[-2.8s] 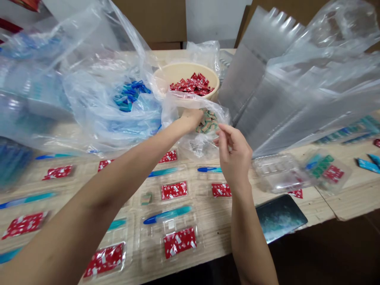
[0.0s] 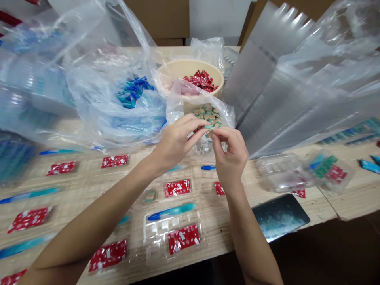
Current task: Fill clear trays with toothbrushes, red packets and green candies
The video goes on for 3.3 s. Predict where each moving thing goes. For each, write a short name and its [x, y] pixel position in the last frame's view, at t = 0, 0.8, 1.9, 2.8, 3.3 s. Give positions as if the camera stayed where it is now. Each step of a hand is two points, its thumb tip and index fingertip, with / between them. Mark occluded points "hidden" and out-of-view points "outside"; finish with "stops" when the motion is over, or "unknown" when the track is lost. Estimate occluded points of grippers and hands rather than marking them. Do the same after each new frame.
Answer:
small stack of green candies: [210, 129] [211, 131] [205, 131] [202, 139] [206, 142]
left hand: [206, 130]/[211, 128] [208, 136]/[213, 130] [200, 135]/[204, 129] [196, 143]/[208, 133] [205, 145]/[203, 144]
right hand: [215, 135]/[210, 134] [220, 133]/[225, 126] [205, 139]/[207, 125] [203, 147]/[203, 137] [203, 150]/[205, 137]

